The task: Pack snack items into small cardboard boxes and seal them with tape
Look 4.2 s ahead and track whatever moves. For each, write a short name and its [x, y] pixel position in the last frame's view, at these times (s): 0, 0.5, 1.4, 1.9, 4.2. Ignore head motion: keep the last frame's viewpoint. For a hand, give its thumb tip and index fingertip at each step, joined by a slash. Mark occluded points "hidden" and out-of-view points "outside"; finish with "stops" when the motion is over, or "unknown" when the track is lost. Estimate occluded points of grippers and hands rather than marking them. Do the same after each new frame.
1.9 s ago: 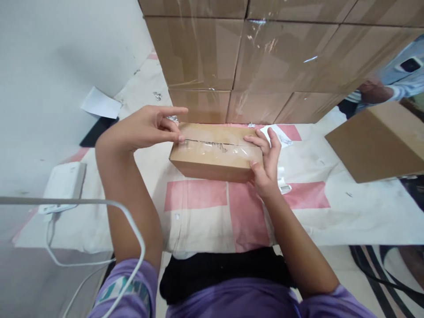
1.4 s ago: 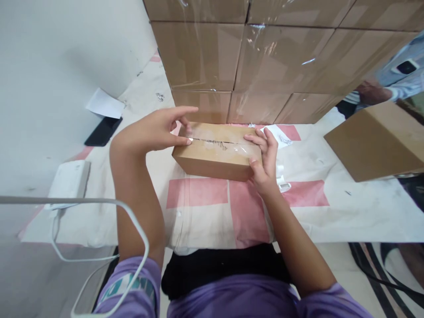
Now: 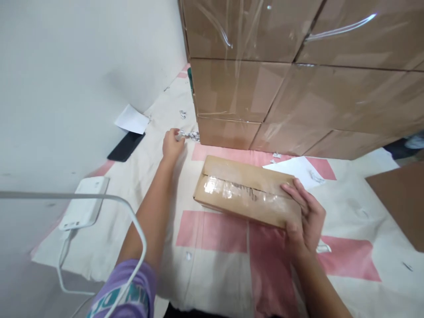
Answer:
small oblong cardboard box: [246, 193] [244, 193] [239, 191] [239, 191] [218, 190]
left hand: [184, 140]/[182, 133] [194, 141]/[196, 139] [196, 144]/[197, 143] [195, 144]/[196, 143] [206, 152]/[205, 150]
right hand: [286, 220]/[301, 191] [299, 224]/[306, 193] [285, 158]/[280, 158] [314, 183]/[309, 183] [253, 235]/[251, 206]

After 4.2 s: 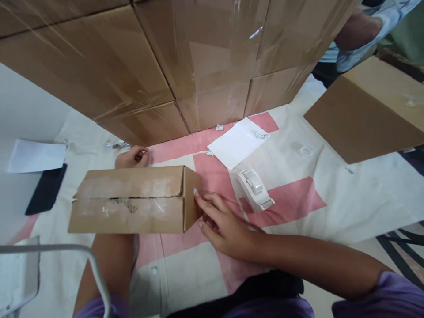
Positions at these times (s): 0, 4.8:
left hand: [146, 155]/[146, 152] [68, 155]/[73, 156]
right hand: [202, 222]/[192, 195] [24, 97]/[40, 76]

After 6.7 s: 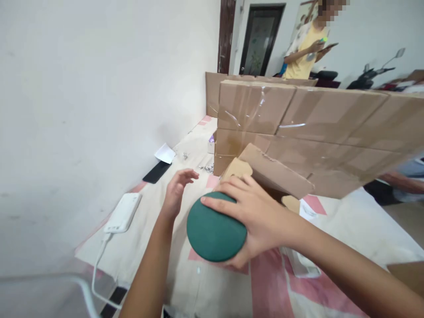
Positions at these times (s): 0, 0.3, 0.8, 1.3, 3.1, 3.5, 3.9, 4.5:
small oblong cardboard box: [265, 179] [265, 179] [268, 214] [272, 237] [270, 208] [270, 212] [268, 212] [264, 212]
green snack canister: [216, 227] [226, 273] [227, 269] [312, 188] [263, 207] hidden hidden hidden
left hand: [179, 179]/[193, 170] [227, 214]/[234, 206] [226, 228]/[239, 222] [220, 230]/[233, 222] [229, 213]/[228, 193] [232, 213]/[239, 198] [252, 234]/[251, 209] [250, 228]/[248, 204]
right hand: [224, 266]/[201, 203] [242, 310]/[210, 253] outside/[238, 234] [329, 220]/[312, 163] [302, 236]/[303, 205] [292, 230]/[290, 214] [292, 231]/[286, 216] [321, 255]/[313, 265]

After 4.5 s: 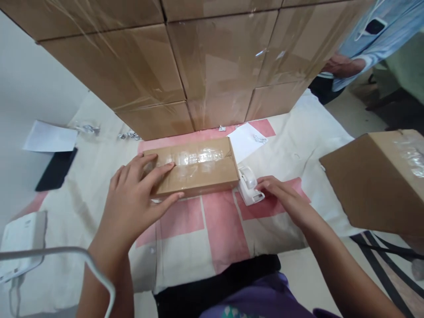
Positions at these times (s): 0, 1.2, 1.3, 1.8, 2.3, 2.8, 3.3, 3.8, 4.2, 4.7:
small oblong cardboard box: [191, 168] [176, 171] [176, 171] [176, 171] [176, 171] [176, 171] [164, 170] [178, 167] [177, 166] [177, 171]
strip of clear tape: hidden hidden hidden hidden [260, 207] [266, 209] [224, 190] [173, 167] [176, 165] [178, 164]
left hand: [181, 192]/[172, 165] [269, 200]/[262, 171] [266, 197]/[262, 171] [262, 194]/[263, 172] [263, 199]/[263, 175] [270, 222]/[267, 204] [222, 190]/[231, 194] [160, 168]/[160, 172] [164, 159]/[168, 145] [166, 159]/[169, 147]
right hand: [263, 183]/[258, 192] [260, 201]/[272, 218] [259, 202]/[267, 219] [253, 200]/[264, 213] [260, 211]/[268, 224] [259, 218]/[263, 218] [222, 176]/[234, 129] [198, 175]/[192, 147] [197, 176]/[192, 151] [261, 142]/[258, 137]

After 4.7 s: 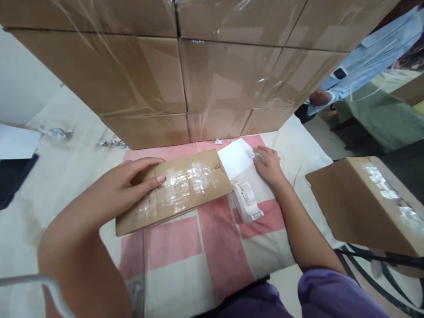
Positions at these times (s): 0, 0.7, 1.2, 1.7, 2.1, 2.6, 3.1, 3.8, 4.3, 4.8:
small oblong cardboard box: [175, 190] [182, 189] [176, 192] [176, 194] [176, 194] [174, 195] [175, 193] [179, 187] [168, 200] [164, 202]
white paper sheet with small stickers: [237, 157] [242, 163] [245, 164] [238, 162] [239, 163] [238, 162] [243, 163] stops
left hand: [165, 179]/[166, 163] [218, 185]/[218, 184] [239, 181]/[240, 185] [240, 184]/[239, 188] [239, 186]/[238, 191] [234, 186]/[234, 190] [230, 183]/[233, 187] [203, 170]/[191, 158] [186, 185]/[182, 177] [187, 184]/[183, 177]
right hand: [256, 157]/[253, 152] [259, 166]/[256, 164] [257, 175]/[251, 176] [253, 164]/[248, 163] [261, 159]/[260, 149] [258, 160]/[252, 153] [255, 166]/[253, 155] [250, 183]/[251, 186] [223, 208]/[222, 210] [213, 209]/[217, 212]

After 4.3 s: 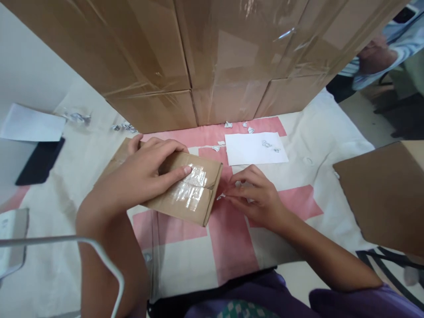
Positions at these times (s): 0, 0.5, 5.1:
small oblong cardboard box: [169, 181] [165, 183] [392, 173]
left hand: [187, 167]/[184, 159] [188, 166]/[185, 159] [156, 145]/[159, 146]
right hand: [228, 194]/[226, 195] [217, 195]/[222, 198] [378, 142]/outside

